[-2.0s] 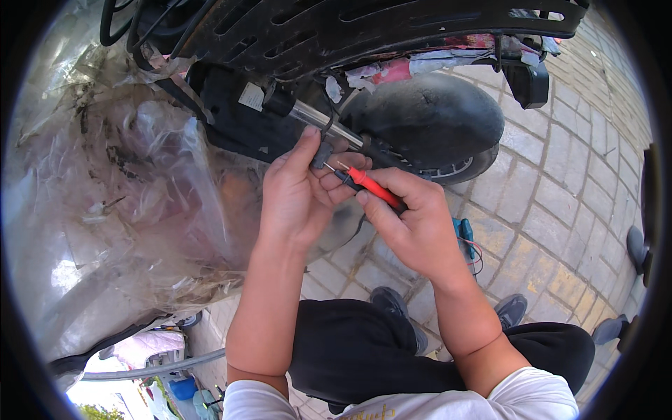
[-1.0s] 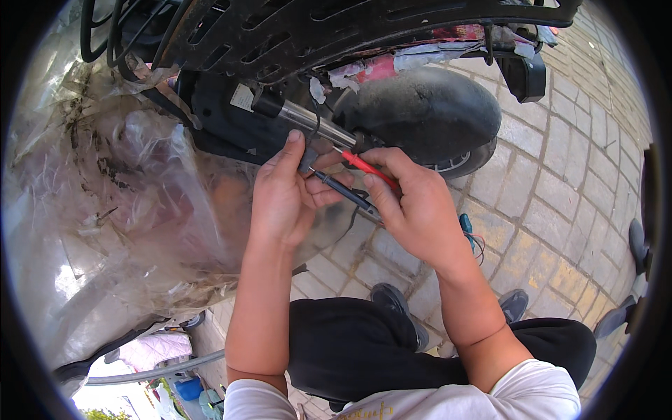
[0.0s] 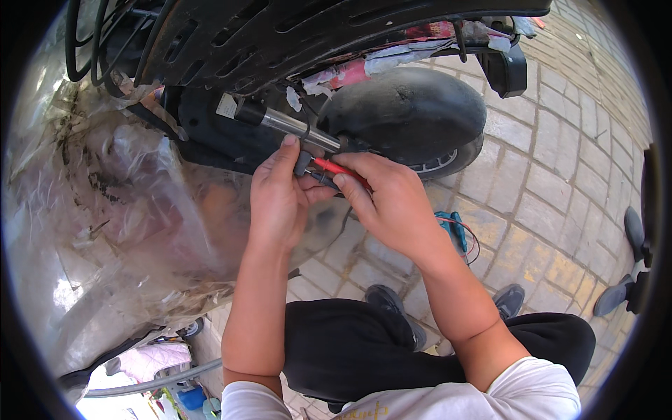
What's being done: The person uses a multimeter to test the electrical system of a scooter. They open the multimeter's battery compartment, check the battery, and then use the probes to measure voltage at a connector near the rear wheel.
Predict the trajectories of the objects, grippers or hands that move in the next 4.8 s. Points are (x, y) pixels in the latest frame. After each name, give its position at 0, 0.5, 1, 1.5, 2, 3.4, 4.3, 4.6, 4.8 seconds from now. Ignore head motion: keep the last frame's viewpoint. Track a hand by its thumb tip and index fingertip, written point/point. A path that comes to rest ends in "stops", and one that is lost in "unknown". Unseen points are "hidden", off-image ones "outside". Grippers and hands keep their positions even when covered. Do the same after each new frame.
teal digital multimeter: (444, 225) (444, 225) (440, 227) (414, 235) (407, 249) (396, 158) (398, 170) stops
red and black test probes: (333, 173) (344, 163) (345, 158) (317, 188) (308, 183) (331, 172) (334, 183) stops
small black wire connector: (302, 163) (302, 150) (298, 149) (283, 150) (267, 143) (291, 141) (285, 147) stops
left hand: (287, 137)/(314, 148) (288, 129)/(321, 134) (283, 131)/(313, 129) (262, 125)/(292, 158) (262, 117)/(271, 144) (270, 121)/(293, 108) (262, 128)/(288, 116) stops
right hand: (347, 178)/(344, 159) (501, 164)/(500, 162) (428, 244)/(448, 231) (408, 253)/(426, 234) (411, 278)/(412, 238) (372, 194)/(385, 172) (381, 190)/(382, 177) stops

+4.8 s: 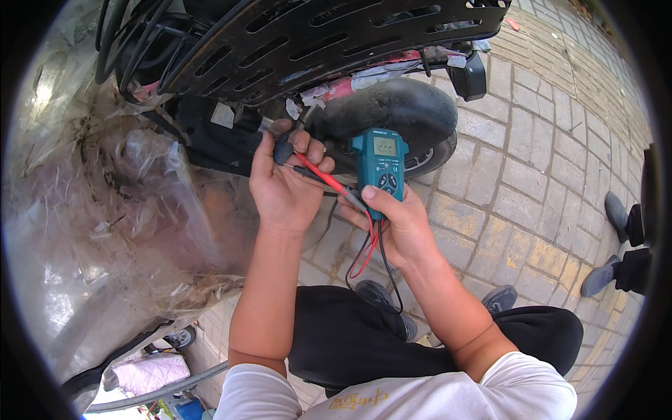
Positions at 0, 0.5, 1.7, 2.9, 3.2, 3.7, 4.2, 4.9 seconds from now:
teal digital multimeter: (381, 169) (353, 177) (364, 153) (380, 162) (382, 160) (382, 162) (376, 154) (384, 157)
red and black test probes: (323, 178) (314, 180) (324, 174) (322, 181) (322, 180) (336, 184) (330, 184) (329, 189)
small black wire connector: (282, 150) (290, 148) (296, 138) (292, 145) (293, 145) (306, 147) (304, 151) (300, 153)
left hand: (262, 133)/(284, 126) (265, 133)/(293, 136) (319, 164)/(292, 126) (313, 157)/(290, 129) (315, 156)/(291, 128) (323, 159)/(304, 133) (321, 163)/(303, 136) (317, 165)/(299, 138)
right hand: (366, 188)/(366, 176) (337, 207)/(340, 188) (344, 182)/(359, 157) (390, 194)/(378, 157) (387, 191)/(380, 154) (383, 185)/(379, 157) (379, 182)/(377, 151) (388, 186)/(382, 152)

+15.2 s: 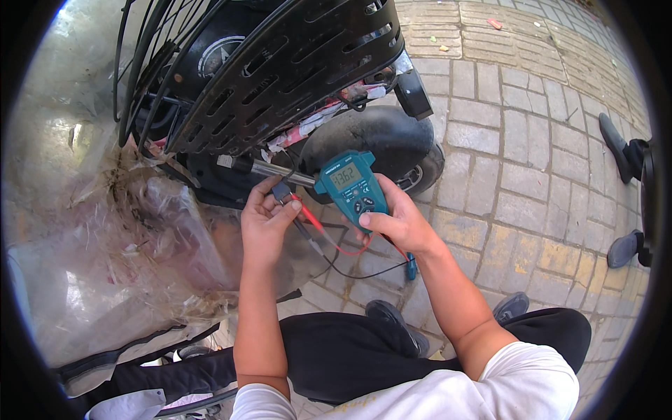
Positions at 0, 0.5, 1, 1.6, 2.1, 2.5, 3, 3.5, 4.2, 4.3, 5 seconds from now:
teal digital multimeter: (353, 187) (354, 186) (363, 238) (368, 301) (406, 270) (407, 411) hidden outside hidden hidden hidden
red and black test probes: (307, 220) (306, 221) (312, 221) (326, 256) (405, 218) (451, 324) hidden outside hidden hidden hidden
left hand: (296, 203)/(279, 178) (297, 203)/(279, 178) (301, 201)/(283, 176) (266, 176)/(271, 175) (352, 239)/(366, 246) (354, 382)/(424, 401) unknown
right hand: (363, 221)/(353, 184) (361, 209)/(353, 177) (347, 203)/(337, 210) (335, 277)/(343, 282) (392, 242)/(383, 254) (429, 353)/(420, 370) unknown

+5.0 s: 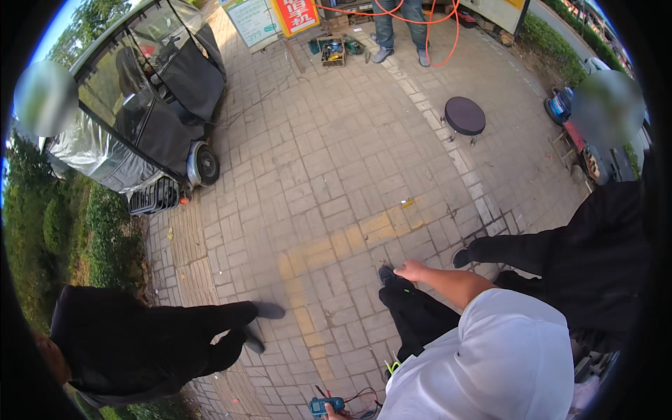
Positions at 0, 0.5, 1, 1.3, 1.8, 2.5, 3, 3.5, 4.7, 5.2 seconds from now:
teal digital multimeter: (327, 406) (288, 242) (322, 233) (389, 380) outside outside (351, 419) outside stops
red and black test probes: (323, 393) (301, 251) (338, 220) (373, 356) (357, 397) outside (347, 410) (345, 411) hidden hidden
left hand: (323, 397)/(327, 398) (295, 262)/(293, 267) (343, 237)/(346, 244) (391, 355)/(394, 350) outside outside outside outside outside outside
right hand: (390, 270)/(402, 268) (514, 49)/(526, 47) (363, 32)/(345, 41) outside outside outside (354, 409)/(347, 406) (349, 411)/(342, 409) outside outside

